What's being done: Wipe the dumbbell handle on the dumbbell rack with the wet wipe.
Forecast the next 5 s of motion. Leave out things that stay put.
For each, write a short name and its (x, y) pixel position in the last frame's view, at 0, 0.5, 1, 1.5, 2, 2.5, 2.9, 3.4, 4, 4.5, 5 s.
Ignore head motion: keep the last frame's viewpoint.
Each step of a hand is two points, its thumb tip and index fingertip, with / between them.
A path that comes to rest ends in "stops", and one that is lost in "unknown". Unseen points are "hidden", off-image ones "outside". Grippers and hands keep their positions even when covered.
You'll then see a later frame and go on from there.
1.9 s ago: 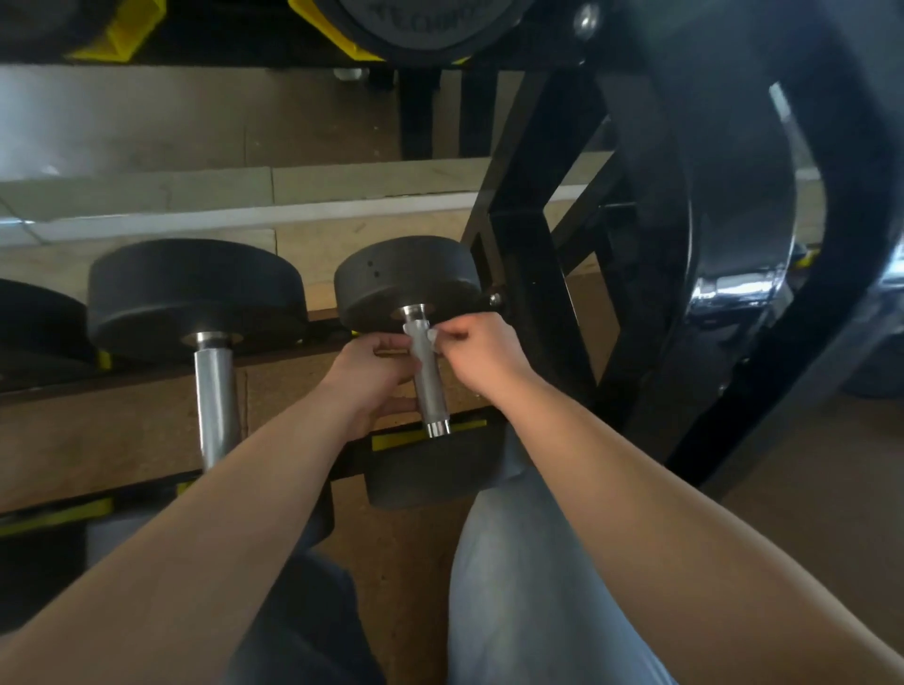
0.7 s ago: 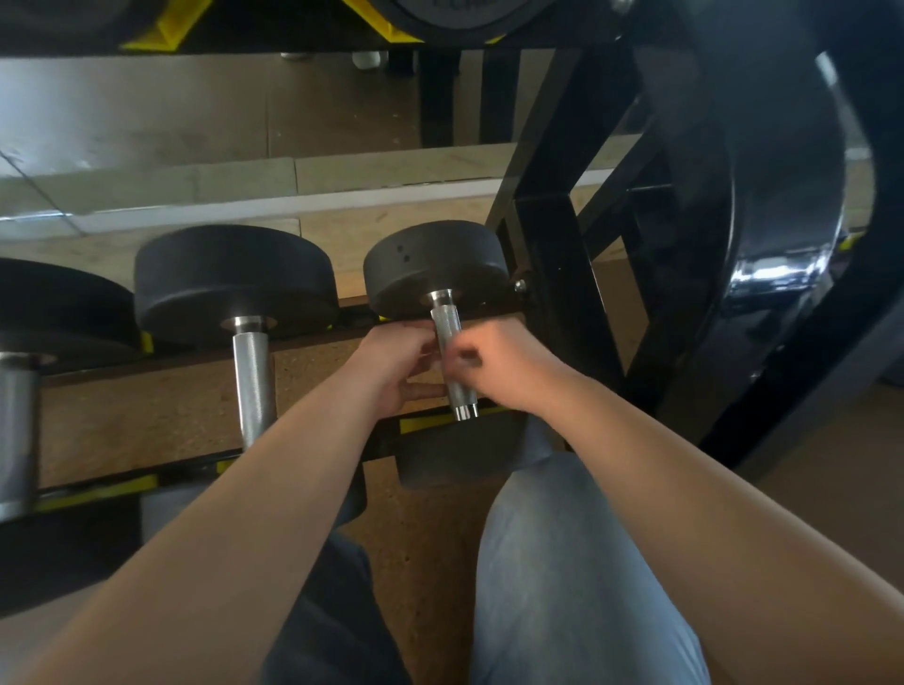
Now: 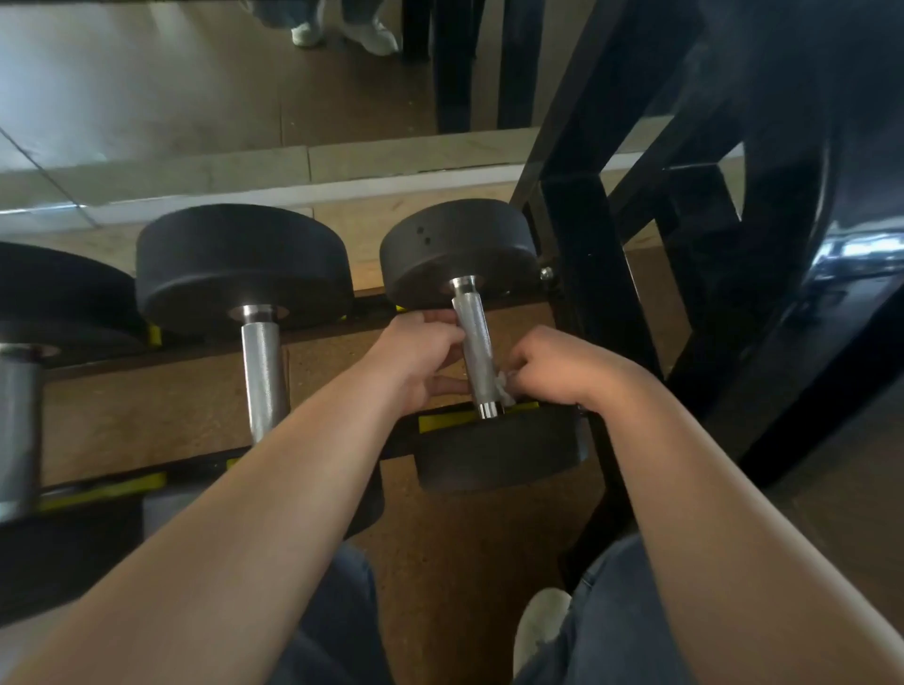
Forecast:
small white wet wipe: (504, 384) (489, 334) (491, 332) (496, 336) (501, 340) (478, 310) (497, 389) (502, 402) (463, 341) (465, 380) (457, 342)
left hand: (465, 331)/(472, 312) (478, 335)/(478, 316) (475, 335)/(476, 319) (462, 346)/(484, 321) (474, 336)/(474, 313) (485, 310)/(483, 301) (506, 375)/(501, 381) (502, 404)/(492, 402) (469, 350)/(461, 337) (467, 375)/(472, 372) (466, 339)/(483, 335)
right hand: (497, 384)/(494, 386) (488, 320)/(477, 333) (494, 330)/(473, 323) (489, 340)/(468, 341) (498, 337)/(488, 332) (482, 314)/(474, 301) (489, 315)/(479, 309) (483, 310)/(480, 308) (486, 316)/(476, 307) (479, 311)/(472, 302) (494, 313)/(483, 299)

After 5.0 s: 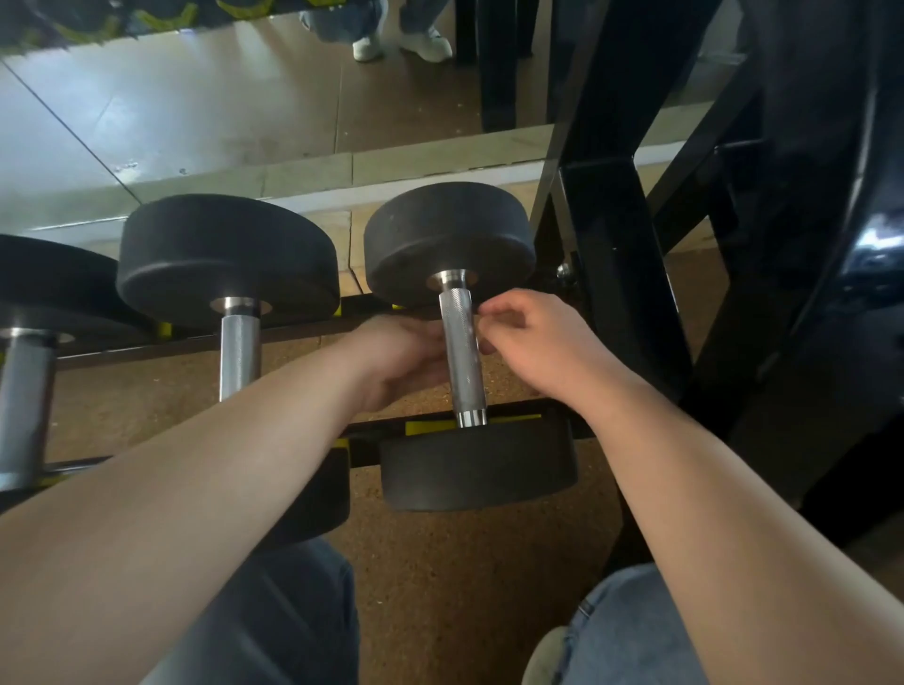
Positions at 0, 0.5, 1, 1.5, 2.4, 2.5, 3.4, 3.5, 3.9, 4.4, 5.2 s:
small white wet wipe: (443, 344) (439, 305) (477, 329) (439, 343) (461, 304) (469, 346) (465, 324) (470, 319) (467, 300) (391, 340) (208, 386)
left hand: (452, 340)/(472, 337) (454, 314)/(472, 305) (449, 341)/(468, 334) (439, 333)/(448, 327) (470, 307)/(466, 304) (479, 344)/(479, 340) (454, 328)/(450, 299) (436, 324)/(430, 293) (449, 344)/(447, 320) (392, 312)/(410, 304) (216, 383)/(220, 343)
right hand: (479, 312)/(473, 297) (496, 294)/(482, 282) (499, 297)/(479, 289) (492, 295)/(476, 287) (478, 295)/(466, 293) (483, 293)/(467, 290) (461, 328)/(449, 296) (466, 320)/(462, 310) (460, 303)/(464, 298) (380, 342)/(382, 331) (204, 386)/(212, 391)

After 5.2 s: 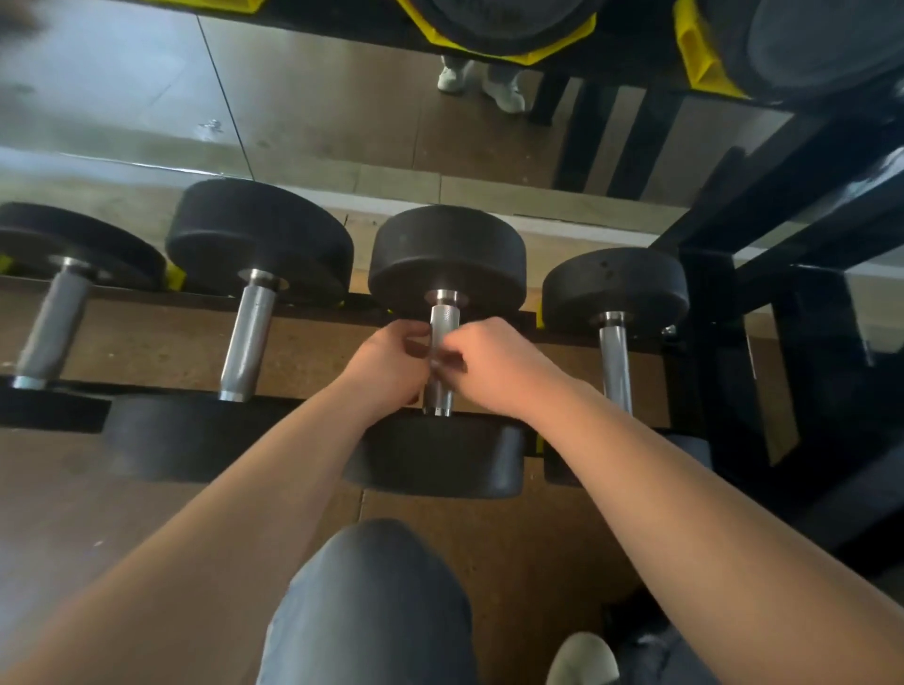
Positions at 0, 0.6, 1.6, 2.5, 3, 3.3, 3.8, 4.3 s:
small white wet wipe: (435, 359) hidden (467, 325) (463, 332) (429, 330) (430, 330) (444, 350) (459, 371)
left hand: (439, 358)/(433, 326) (420, 368)/(431, 322) (416, 383)/(439, 327) (413, 355)/(440, 325) (400, 369)/(424, 321) (400, 373)/(423, 328) (400, 368)/(420, 332) (413, 368)/(440, 335)
right hand: (436, 359)/(434, 363) (441, 399)/(444, 400) (459, 325)/(461, 334) (456, 338)/(452, 329) (456, 340)/(435, 328) (457, 348)/(435, 336) (459, 354)/(436, 342) (459, 374)/(450, 371)

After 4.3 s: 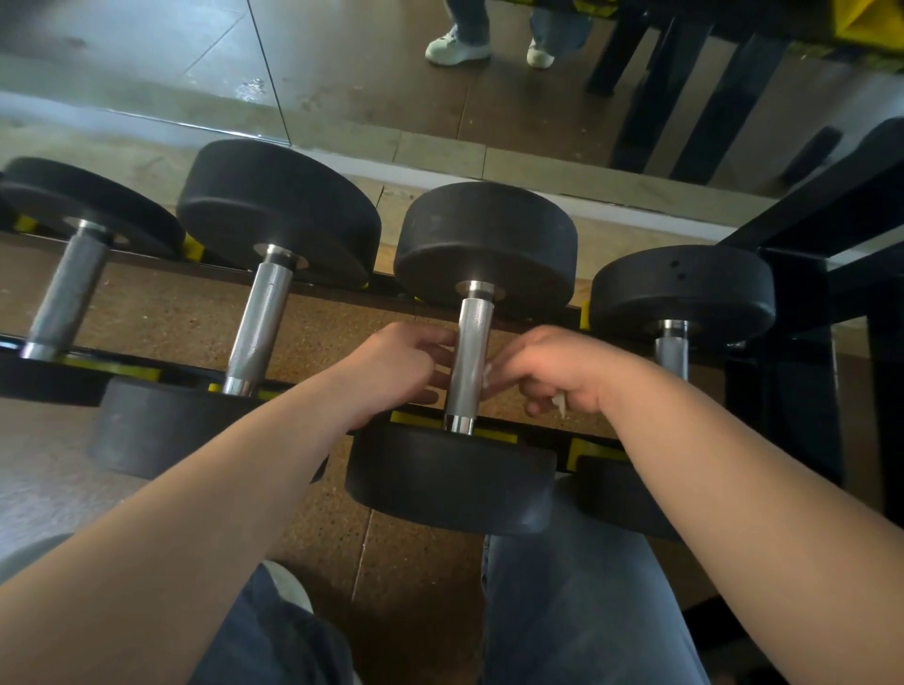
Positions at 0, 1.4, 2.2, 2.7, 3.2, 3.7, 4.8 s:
small white wet wipe: (487, 374) (469, 349) (470, 343) (471, 345) (443, 379) hidden hidden
left hand: (436, 368)/(469, 333) (472, 367)/(471, 344) (471, 352)/(467, 347) (471, 361)/(473, 352) (447, 370)/(451, 367) (444, 388)/(455, 394) (464, 368)/(480, 371)
right hand: (487, 379)/(477, 373) (463, 347)/(472, 331) (469, 330)/(477, 313) (471, 331)/(470, 322) (482, 337)/(466, 329) (484, 335)/(471, 334) (508, 322)/(486, 301)

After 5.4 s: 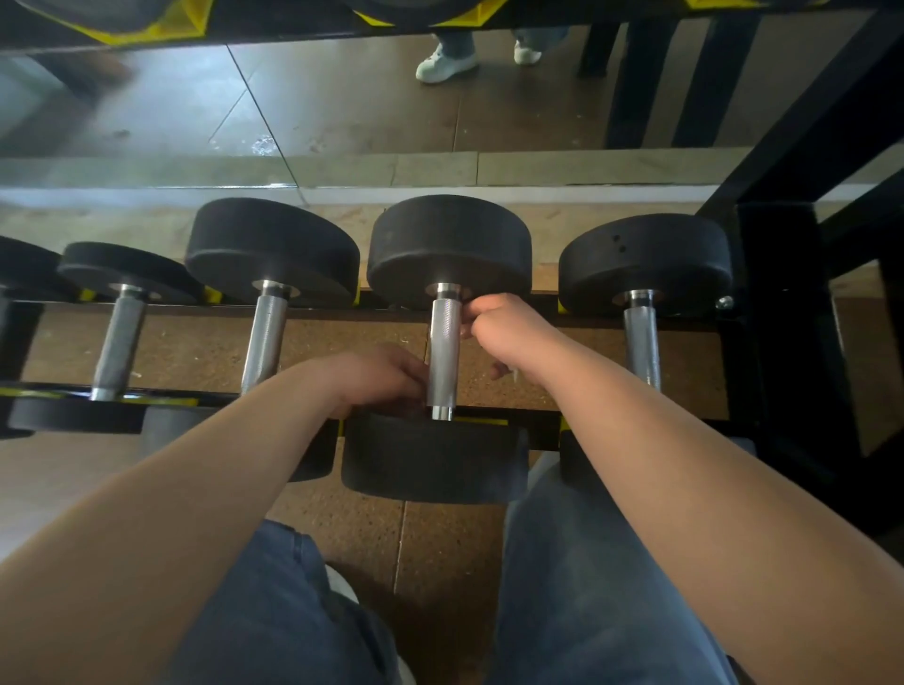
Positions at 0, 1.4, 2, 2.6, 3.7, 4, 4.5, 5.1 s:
small white wet wipe: hidden (437, 312) (325, 316) (255, 296) (248, 316) (246, 370) (235, 396) (257, 348)
left hand: (424, 397)/(439, 400) (440, 298)/(435, 306) (324, 316)/(322, 302) (255, 297)/(255, 299) (250, 300)/(272, 309) (252, 301)/(275, 314) (264, 326)/(285, 336) (265, 329)/(285, 343)
right hand: (472, 322)/(450, 318) (470, 320)/(457, 318) (319, 319)/(310, 290) (252, 293)/(254, 288) (245, 315)/(253, 309) (249, 372)/(246, 360) (238, 396)/(233, 391) (250, 333)/(250, 331)

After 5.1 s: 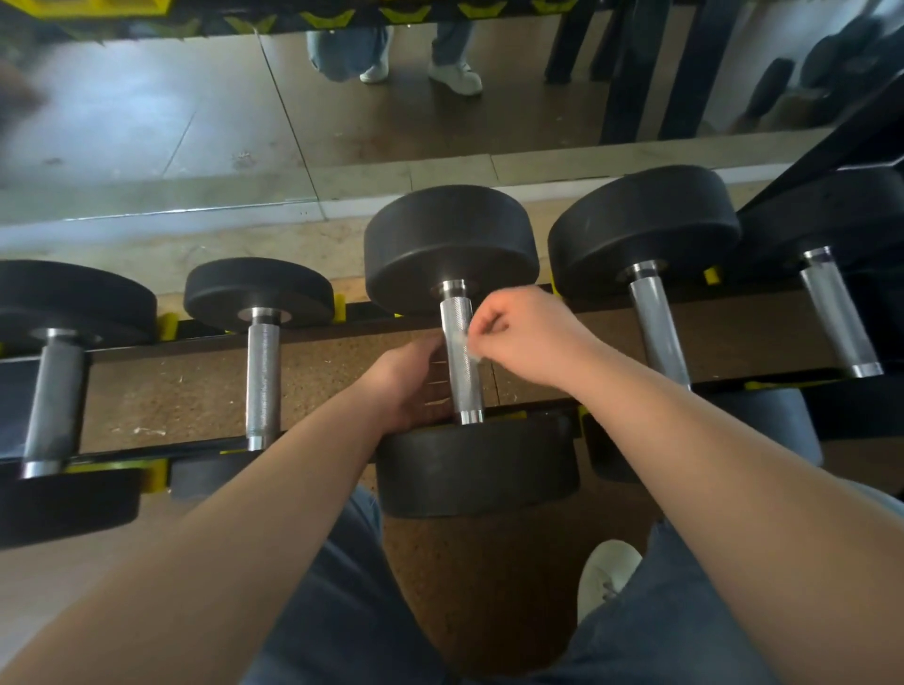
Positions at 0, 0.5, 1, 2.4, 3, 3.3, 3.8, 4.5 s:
small white wet wipe: (475, 354) (474, 307) (478, 325) (442, 351) (452, 309) (458, 388) (439, 344) hidden
left hand: (443, 338)/(465, 350) (442, 344)/(463, 352) (433, 347)/(454, 351) (438, 359)/(442, 352) (453, 313)/(450, 310) (463, 379)/(460, 372) (441, 354)/(454, 339) (457, 352)/(476, 341)
right hand: (462, 340)/(463, 337) (476, 319)/(470, 310) (490, 357)/(463, 347) (474, 301)/(477, 313) (479, 332)/(467, 336) (479, 342)/(465, 350) (482, 329)/(467, 337) (485, 321)/(468, 324)

